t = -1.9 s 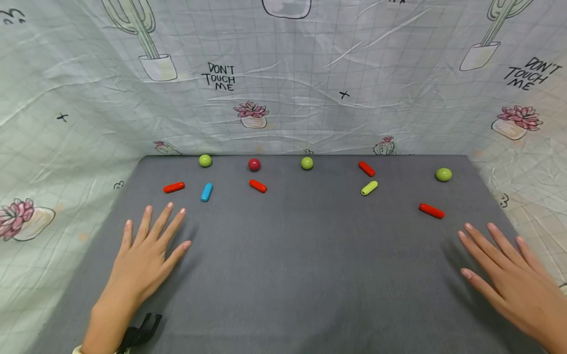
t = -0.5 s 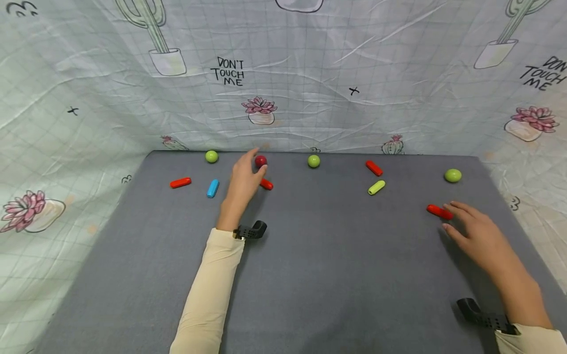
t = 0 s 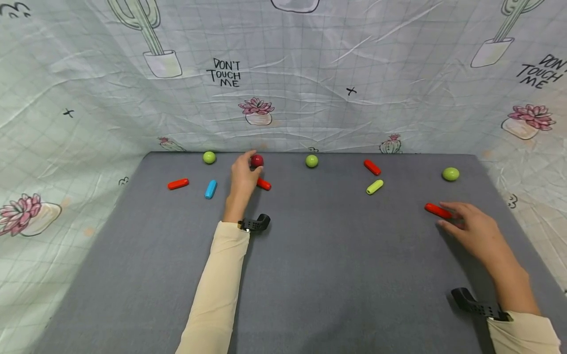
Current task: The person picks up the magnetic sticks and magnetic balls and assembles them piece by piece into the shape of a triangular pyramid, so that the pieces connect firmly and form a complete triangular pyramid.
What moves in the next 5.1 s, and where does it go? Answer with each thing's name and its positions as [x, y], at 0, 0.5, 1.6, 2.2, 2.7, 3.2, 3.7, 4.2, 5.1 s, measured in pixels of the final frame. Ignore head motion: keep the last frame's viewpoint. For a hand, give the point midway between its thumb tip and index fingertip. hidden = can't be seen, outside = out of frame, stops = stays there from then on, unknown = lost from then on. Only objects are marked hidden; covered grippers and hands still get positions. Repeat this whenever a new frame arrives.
red magnetic ball: [257, 161] [260, 161] [265, 163] [269, 167] [275, 176] [279, 180] [283, 183] [286, 186] [291, 192]
red magnetic stick: [438, 210] [438, 210] [437, 209] [436, 209] [425, 210] [410, 210] [399, 208] [381, 203] [344, 201]
left hand: [257, 159] [259, 160] [264, 160] [269, 168] [275, 176] [280, 182] [282, 185] [286, 187] [291, 193]
right hand: [440, 215] [439, 213] [439, 211] [439, 211] [428, 212] [412, 212] [400, 209] [381, 206] [344, 203]

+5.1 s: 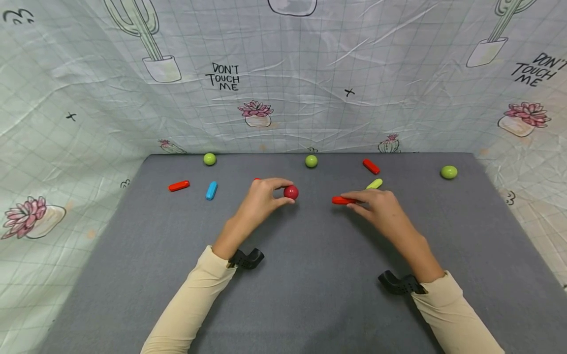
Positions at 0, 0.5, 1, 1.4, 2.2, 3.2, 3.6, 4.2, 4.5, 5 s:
red magnetic ball: [291, 193] [293, 193] [291, 197] [292, 201] [296, 204] [298, 208] [299, 210] [299, 213] [300, 214] [303, 215]
red magnetic stick: [344, 201] [337, 199] [331, 201] [324, 207] [322, 212] [318, 211] [316, 211] [316, 216] stops
left hand: [292, 194] [293, 196] [292, 199] [294, 204] [296, 206] [300, 209] [301, 211] [300, 216] stops
right hand: [344, 203] [337, 202] [332, 204] [324, 209] [322, 213] [319, 212] [318, 213] [317, 217] stops

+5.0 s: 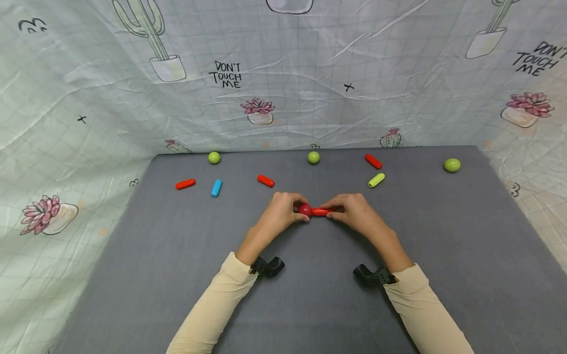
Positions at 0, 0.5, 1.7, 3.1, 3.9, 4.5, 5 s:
red magnetic stick: [266, 181] [266, 181] [266, 181] [267, 180] [271, 180] [283, 184] [286, 190]
left hand: [307, 213] [305, 207] [260, 176] [261, 180] [266, 179] [278, 182] [282, 188]

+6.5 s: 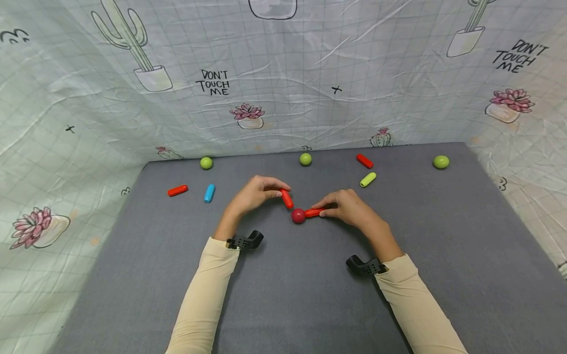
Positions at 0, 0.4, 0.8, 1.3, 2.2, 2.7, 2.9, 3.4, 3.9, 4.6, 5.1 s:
red magnetic ball: [299, 216] [299, 216] [299, 216] [299, 216] [297, 208] [296, 208] [295, 207] [296, 209] [289, 209] stops
red magnetic stick: [315, 212] [314, 213] [314, 213] [314, 212] [311, 209] [311, 209] [310, 208] [310, 208] [305, 207] stops
red magnetic stick: [287, 199] [291, 199] [293, 199] [298, 200] [304, 196] [303, 196] [302, 194] [301, 194] [293, 193] stops
left hand: [285, 193] [288, 193] [292, 193] [298, 192] [297, 203] [299, 207] [298, 207] [298, 208] [291, 209] stops
right hand: [315, 212] [315, 212] [315, 212] [316, 212] [313, 210] [313, 209] [312, 208] [312, 207] [311, 203] [319, 162] [313, 159]

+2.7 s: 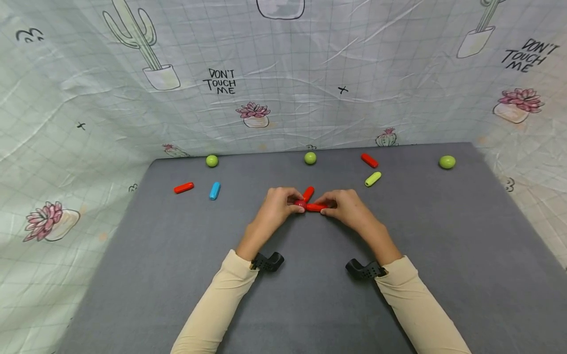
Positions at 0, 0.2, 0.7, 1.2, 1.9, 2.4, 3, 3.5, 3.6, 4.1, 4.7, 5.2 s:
red magnetic stick: [307, 195] [307, 193] [306, 193] [298, 192] stops
green magnetic ball: [310, 158] [310, 158] [310, 158] [310, 158] [310, 158] [310, 158] [310, 158] [312, 158] [314, 158] [316, 158] [317, 167] [323, 173]
left hand: [303, 206] [302, 205] [302, 207] [296, 208] stops
right hand: [317, 208] [316, 207] [317, 206] [315, 202] [324, 161] [317, 158] [308, 158] [309, 161] [311, 160] [312, 160] [315, 168] [320, 175]

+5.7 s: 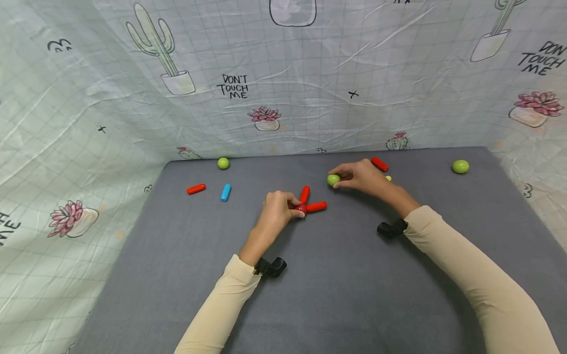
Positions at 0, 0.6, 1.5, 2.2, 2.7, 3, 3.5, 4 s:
green magnetic ball: [333, 180] [333, 184] [338, 201] [335, 204] stops
right hand: [331, 181] [331, 186] [336, 204] [333, 205] stops

